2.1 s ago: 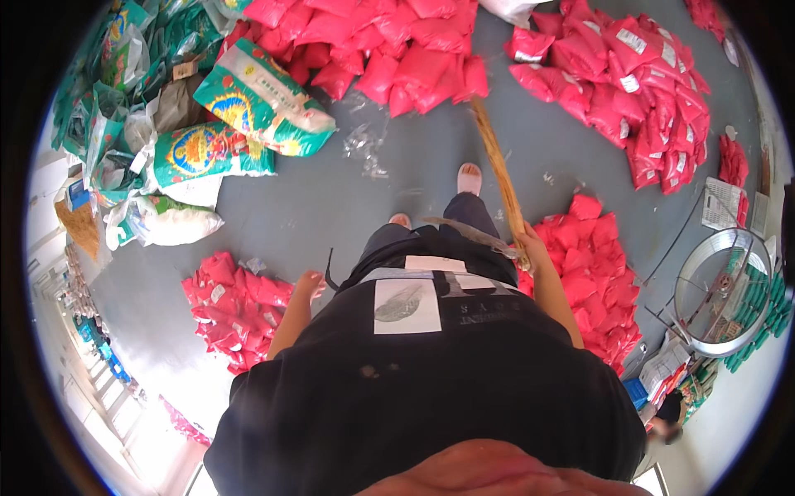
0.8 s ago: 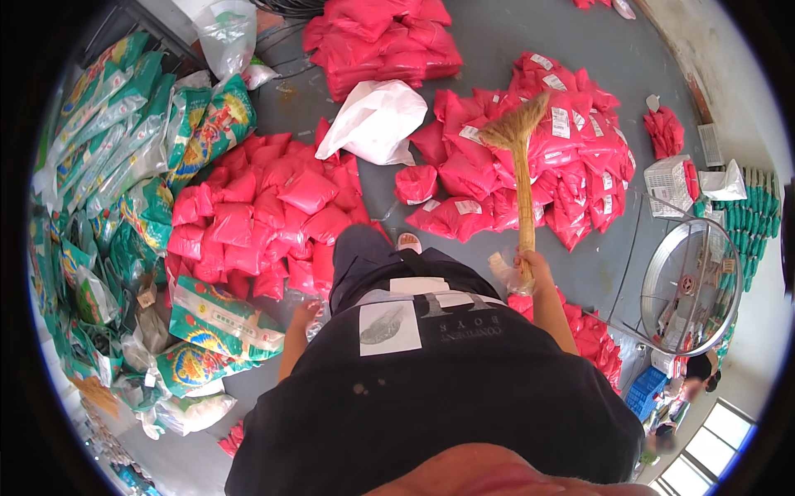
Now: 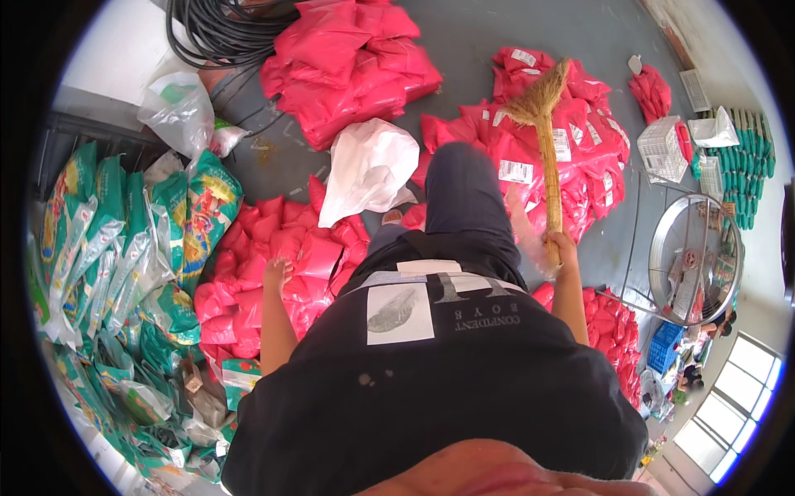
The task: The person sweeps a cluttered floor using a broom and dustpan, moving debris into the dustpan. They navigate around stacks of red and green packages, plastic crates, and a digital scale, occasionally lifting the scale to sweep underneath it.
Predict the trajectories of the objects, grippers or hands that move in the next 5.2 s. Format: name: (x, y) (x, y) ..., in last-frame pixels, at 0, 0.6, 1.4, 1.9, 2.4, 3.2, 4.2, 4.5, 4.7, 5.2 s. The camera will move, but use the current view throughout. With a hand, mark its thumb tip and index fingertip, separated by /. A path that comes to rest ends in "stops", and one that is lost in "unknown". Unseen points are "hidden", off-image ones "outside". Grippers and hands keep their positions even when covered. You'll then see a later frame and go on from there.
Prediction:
straw hand broom: (547, 143) (535, 62) outside outside outside outside outside outside outside outside
left hand: (282, 260)/(285, 259) (314, 251)/(314, 254) (368, 47)/(364, 55) outside outside outside outside outside outside outside
right hand: (553, 232)/(549, 228) (551, 119)/(549, 116) (531, 4)/(529, 4) outside outside outside outside outside outside outside

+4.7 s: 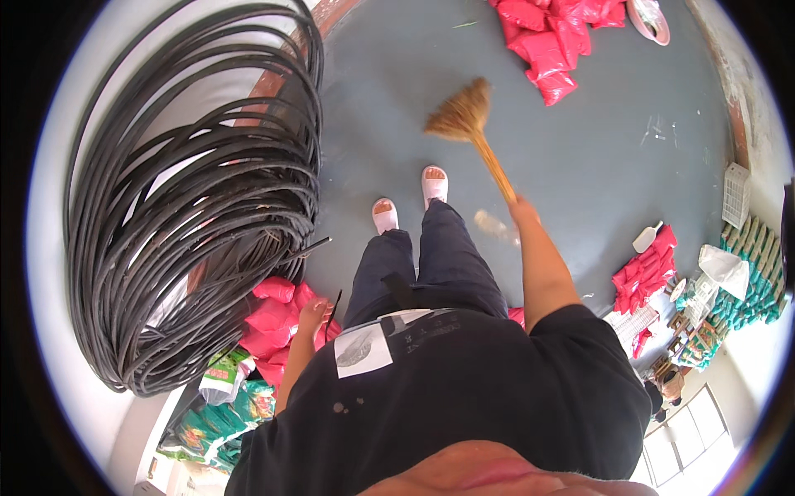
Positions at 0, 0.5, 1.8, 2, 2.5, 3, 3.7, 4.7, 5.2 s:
straw hand broom: (479, 140) (496, 113) (540, 140) (468, 149) (547, 241) (448, 301) (605, 244) (624, 305) (607, 323)
left hand: (327, 302)/(328, 300) (334, 245)/(337, 244) (293, 86)/(296, 91) (311, 112)/(312, 116) (340, 131)/(340, 130) (444, 138)/(438, 135) (531, 71)/(523, 72) (640, 250)/(635, 246) (639, 221)/(636, 221)
right hand: (513, 199)/(517, 197) (519, 200)/(527, 185) (517, 216)/(530, 211) (477, 229)/(483, 218) (522, 289)/(528, 281) (378, 311)/(383, 310) (596, 238)/(592, 238) (612, 315)/(610, 310) (604, 314)/(599, 312)

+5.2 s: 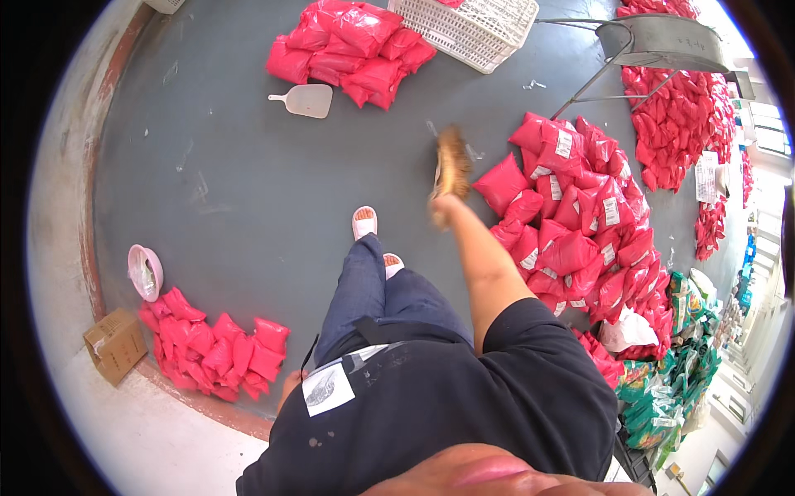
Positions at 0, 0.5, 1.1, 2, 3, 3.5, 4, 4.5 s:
straw hand broom: (447, 174) (457, 130) (543, 68) (407, 128) (316, 158) (351, 235) (234, 163) (290, 319)
left hand: (305, 374)/(309, 377) (293, 251)/(298, 250) (415, 187)/(417, 191) (431, 322)/(434, 320) (463, 298)/(465, 293) (463, 272)/(464, 267) (464, 265)/(469, 259) (425, 317)/(429, 311)
right hand: (433, 209)/(435, 208) (480, 196)/(483, 176) (542, 101)/(547, 94) (431, 170)/(428, 156) (343, 153)/(341, 149) (355, 186)/(351, 194) (249, 127)/(250, 130) (289, 290)/(294, 286)

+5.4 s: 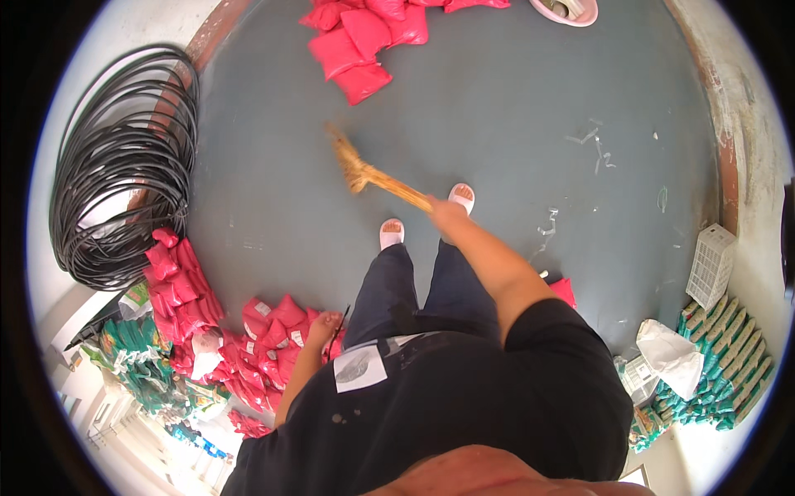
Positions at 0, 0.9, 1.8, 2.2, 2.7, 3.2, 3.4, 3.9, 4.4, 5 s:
straw hand broom: (371, 175) (589, 156) (563, 20) (628, 96) (683, 148) (666, 54) (693, 118) (681, 22) (704, 113) outside
left hand: (338, 316)/(340, 316) (378, 222)/(379, 224) (389, 103)/(389, 112) (477, 89)/(470, 95) (574, 70)/(566, 74) (601, 19)/(593, 24) (640, 27)/(634, 31) (647, 37)/(642, 40) (685, 52)/(681, 54) (648, 2)/(642, 2)
right hand: (434, 214)/(432, 199) (597, 242)/(606, 232) (592, 78)/(593, 79) (642, 150)/(640, 151) (677, 199)/(678, 199) (679, 97)/(675, 99) (706, 157)/(702, 161) (695, 62)/(693, 60) (722, 153)/(719, 159) (700, 36)/(699, 35)

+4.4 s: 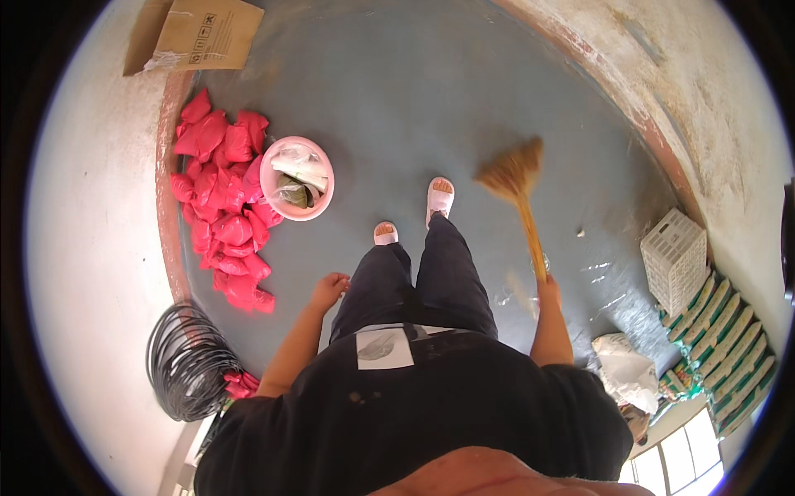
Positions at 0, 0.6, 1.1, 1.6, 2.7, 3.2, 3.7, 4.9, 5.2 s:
straw hand broom: (523, 202) (353, 55) (299, 11) (442, 13) (588, 200) (574, 174) (606, 282) (694, 238) (656, 271)
left hand: (346, 281)/(349, 279) (296, 223)/(296, 224) (240, 196)/(247, 200) (248, 158)/(255, 162) (355, 119)/(350, 125) (432, 138)/(428, 141) (538, 182)/(530, 184) (622, 187)/(613, 185) (638, 231)/(631, 229)
right hand: (542, 277)/(547, 276) (419, 127)/(429, 109) (344, 20)/(354, 19) (472, 80)/(486, 74) (550, 256)/(558, 256) (559, 242)/(563, 235) (569, 334)/(576, 330) (675, 265)/(673, 263) (634, 300)/(629, 298)

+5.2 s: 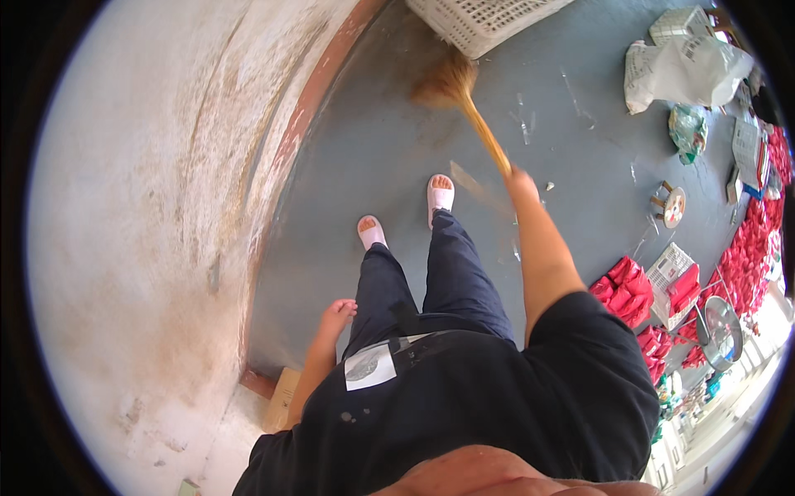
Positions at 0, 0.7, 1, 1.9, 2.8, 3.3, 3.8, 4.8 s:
straw hand broom: (468, 107) (538, 99) (566, 209) (545, 221) (436, 306) (602, 262) (499, 343) (519, 375)
left hand: (349, 303)/(352, 302) (353, 249)/(357, 249) (338, 263)/(341, 263) (344, 262)/(346, 263) (525, 109)/(516, 107) (526, 94)/(516, 91) (555, 155)/(547, 157) (593, 232)/(589, 224)
right hand: (508, 172)/(510, 169) (554, 160)/(554, 158) (559, 269)/(563, 267) (559, 290)/(563, 283) (436, 283)/(435, 285) (599, 250)/(594, 246) (495, 328)/(492, 327) (514, 366)/(509, 366)

